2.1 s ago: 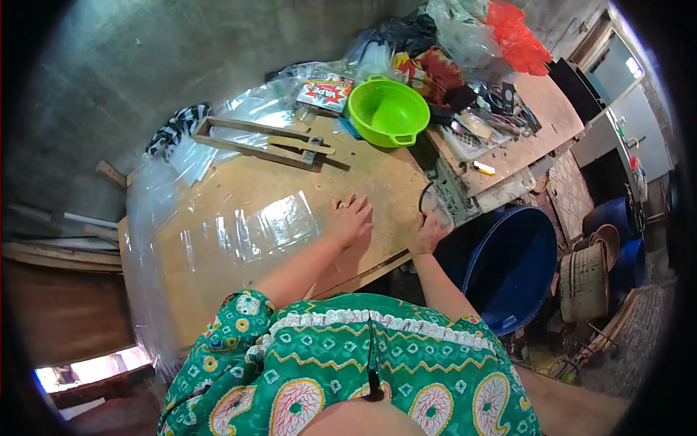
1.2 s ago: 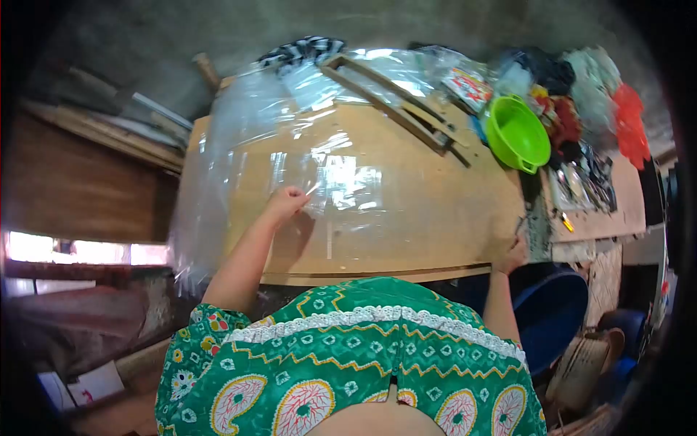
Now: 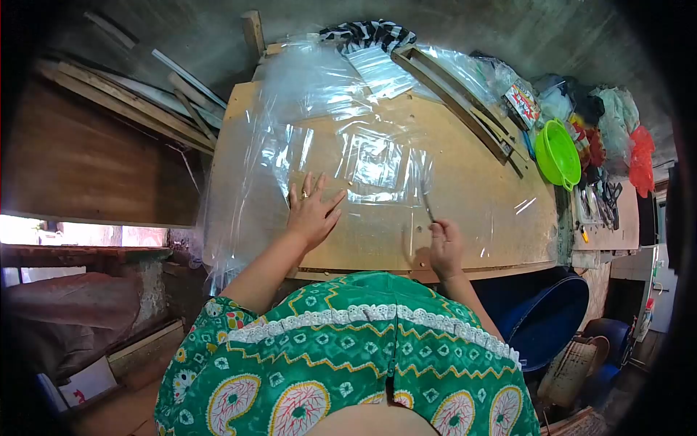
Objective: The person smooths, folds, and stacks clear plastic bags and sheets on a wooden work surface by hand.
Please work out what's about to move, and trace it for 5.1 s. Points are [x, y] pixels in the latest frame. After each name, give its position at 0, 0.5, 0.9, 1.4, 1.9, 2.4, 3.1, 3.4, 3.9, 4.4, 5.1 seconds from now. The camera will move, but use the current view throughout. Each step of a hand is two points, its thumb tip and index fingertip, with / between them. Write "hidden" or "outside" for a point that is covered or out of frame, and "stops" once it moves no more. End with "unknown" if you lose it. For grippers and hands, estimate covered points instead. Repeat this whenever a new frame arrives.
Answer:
curved black stick: [427, 205] [372, 203] [366, 204] [496, 196] [556, 239] stops
clear plastic sheet: [359, 196] [359, 196] [359, 196] [359, 196] [413, 215] [458, 203] [212, 186] [266, 190] hidden hidden hidden
clear plastic sheet: hidden hidden hidden hidden hidden hidden hidden [363, 158] [393, 182] [418, 205] [480, 188]
left hand: [338, 211]/[343, 192] [339, 210]/[344, 190] [338, 211]/[344, 191] [343, 218]/[350, 197] [399, 249]/[409, 231] [451, 231]/[447, 221] [159, 245]/[156, 227] [256, 247]/[248, 224] [274, 237]/[254, 210] [398, 192]/[413, 198] [478, 180]/[467, 192]
right hand: [434, 225]/[434, 224] [390, 214]/[393, 215] [385, 213]/[388, 213] [498, 219]/[494, 217] [553, 248]/[554, 249] [512, 223]/[537, 186] [246, 104]/[241, 102] [292, 142]/[294, 116] [363, 202]/[361, 194] [418, 219]/[407, 205] [487, 202]/[493, 189]

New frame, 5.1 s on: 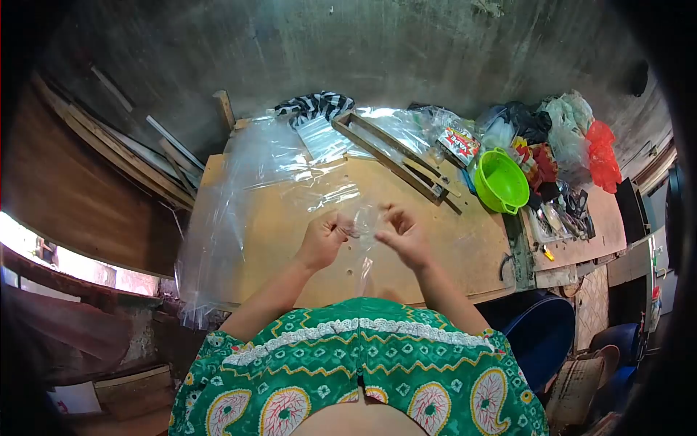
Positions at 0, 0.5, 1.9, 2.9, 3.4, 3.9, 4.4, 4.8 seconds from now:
clear plastic sheet: [363, 227] [361, 209] [350, 219] [369, 224] stops
small clear plastic bag: hidden hidden hidden hidden hidden [456, 175] [373, 250] [353, 247]
left hand: [352, 220]/[351, 232] [354, 208]/[343, 197] [303, 214]/[302, 200] [318, 269]/[320, 244] [324, 280]/[318, 254] [380, 240]/[369, 216] [363, 242]/[362, 238] [345, 248]/[345, 221]
right hand: [371, 238]/[378, 226] [377, 213]/[380, 213] [403, 252]/[412, 246] [466, 182]/[462, 181] [458, 172]/[458, 173] [462, 165]/[460, 162] [411, 240]/[412, 241] [413, 248]/[415, 237]

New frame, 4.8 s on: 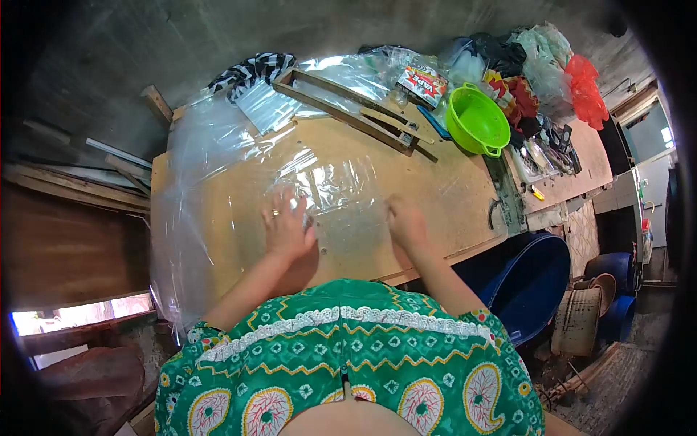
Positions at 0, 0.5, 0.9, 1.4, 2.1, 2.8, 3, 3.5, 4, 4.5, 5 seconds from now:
curved black stick: [491, 211] [491, 211] [491, 211] [491, 211] [499, 205] [387, 195] [394, 190] [434, 206] [435, 206] [440, 205] [272, 204]
clear plastic sheet: [335, 196] [335, 196] [335, 196] [335, 196] [335, 196] [335, 196] [335, 196] [322, 200] [309, 204] [300, 201] [281, 209]
small clear plastic bag: [320, 223] [294, 224] stops
left hand: [310, 228]/[302, 198] [369, 214]/[370, 194] [372, 206]/[371, 185] [374, 206]/[370, 184] [372, 207]/[369, 183] [371, 206]/[368, 183] [371, 206]/[368, 183] [365, 229]/[365, 201] [292, 237]/[290, 232] [243, 232]/[241, 219] [219, 237]/[216, 225]
right hand: [388, 211]/[388, 198] [391, 223]/[392, 205] [393, 220]/[393, 202] [411, 211]/[415, 196] [500, 204]/[502, 203] [400, 205]/[402, 204] [404, 204]/[405, 202] [438, 220]/[435, 221] [438, 219]/[436, 219] [443, 216]/[445, 209] [291, 216]/[291, 202]

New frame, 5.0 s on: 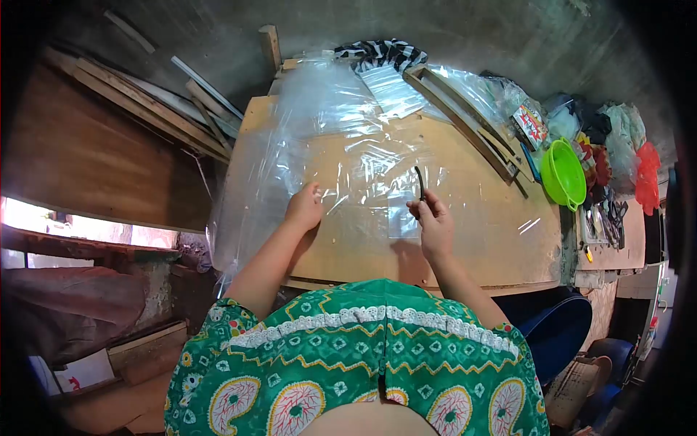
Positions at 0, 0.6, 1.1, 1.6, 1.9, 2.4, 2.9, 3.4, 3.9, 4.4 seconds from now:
curved black stick: [420, 183] [413, 183] [393, 194] [355, 202] [352, 201] [349, 196] [536, 224] [563, 259] [577, 263] hidden
clear plastic sheet: [376, 194] [377, 200] [376, 198] [376, 198] [376, 198] [376, 198] [376, 198] [404, 193] [435, 222] [250, 199]
left hand: [317, 199]/[316, 185] [325, 204]/[325, 191] [338, 214]/[341, 196] [337, 214]/[341, 195] [336, 213]/[342, 194] [337, 213]/[341, 194] [348, 230]/[351, 205] [385, 204]/[385, 200] [430, 247]/[428, 244] [184, 196]/[181, 192]
right hand: [421, 202]/[421, 189] [418, 207]/[417, 194] [402, 218]/[401, 205] [378, 217]/[371, 207] [376, 216]/[370, 205] [376, 213]/[369, 202] [524, 238]/[528, 233] [554, 264]/[560, 256] [482, 239]/[489, 206] [256, 161]/[252, 148]

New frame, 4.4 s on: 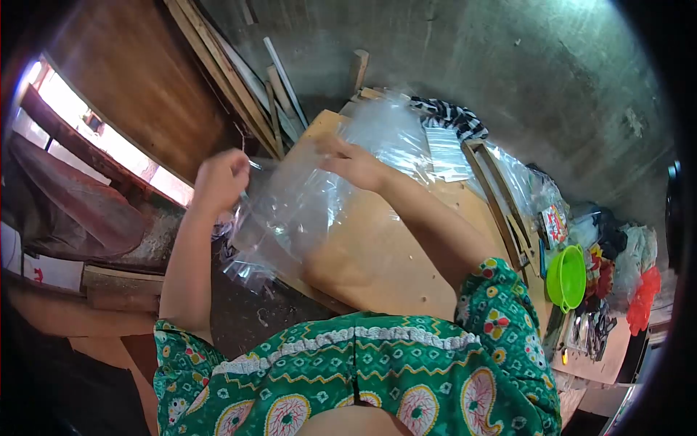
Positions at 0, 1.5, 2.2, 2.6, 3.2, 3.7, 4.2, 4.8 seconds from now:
loose bunch of clear plastic bags: [283, 223] [283, 223] [281, 212] [281, 226] [318, 224] [369, 167] [315, 111] [300, 163]
left hand: [246, 169]/[244, 165] [255, 239]/[243, 228] [263, 267]/[266, 265] [209, 229]/[226, 231] [295, 260]/[293, 241] [297, 176]/[280, 152] [332, 149]/[340, 146] [277, 204]/[280, 198]
right hand: [322, 169]/[321, 156] [316, 276]/[292, 242] [285, 277]/[277, 248] [306, 280]/[301, 276] [329, 239]/[330, 205] [389, 204]/[378, 193] [337, 158]/[330, 148] [384, 179]/[386, 150]

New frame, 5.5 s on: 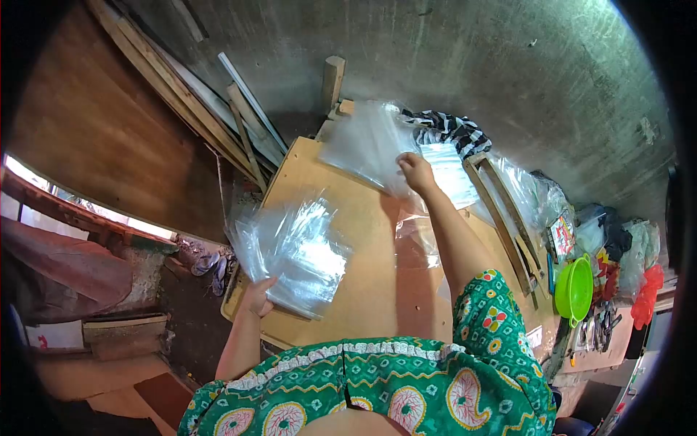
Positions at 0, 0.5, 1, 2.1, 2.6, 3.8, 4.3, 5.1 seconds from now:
loose bunch of clear plastic bags: [290, 256] [292, 254] [292, 255] [353, 114] [327, 123] [361, 139] [335, 102] [364, 139]
flat stack of clear plastic bags: [368, 147] [368, 147] [367, 149] [399, 158] stops
thin clear plastic strip: [417, 229] [417, 234] [419, 244] [533, 183] hidden hidden hidden hidden
left hand: [273, 278]/[277, 269] [275, 279]/[278, 270] [274, 276]/[278, 270] [323, 129]/[333, 125] [292, 132]/[299, 129] [355, 148]/[352, 147] [318, 103]/[318, 101] [357, 149]/[357, 150]
right hand: [399, 162]/[398, 158] [399, 162]/[399, 161] [417, 169]/[407, 159] [531, 211]/[530, 197] [380, 196]/[373, 177] [525, 234]/[531, 222] [371, 177]/[370, 166] [549, 201]/[547, 197]

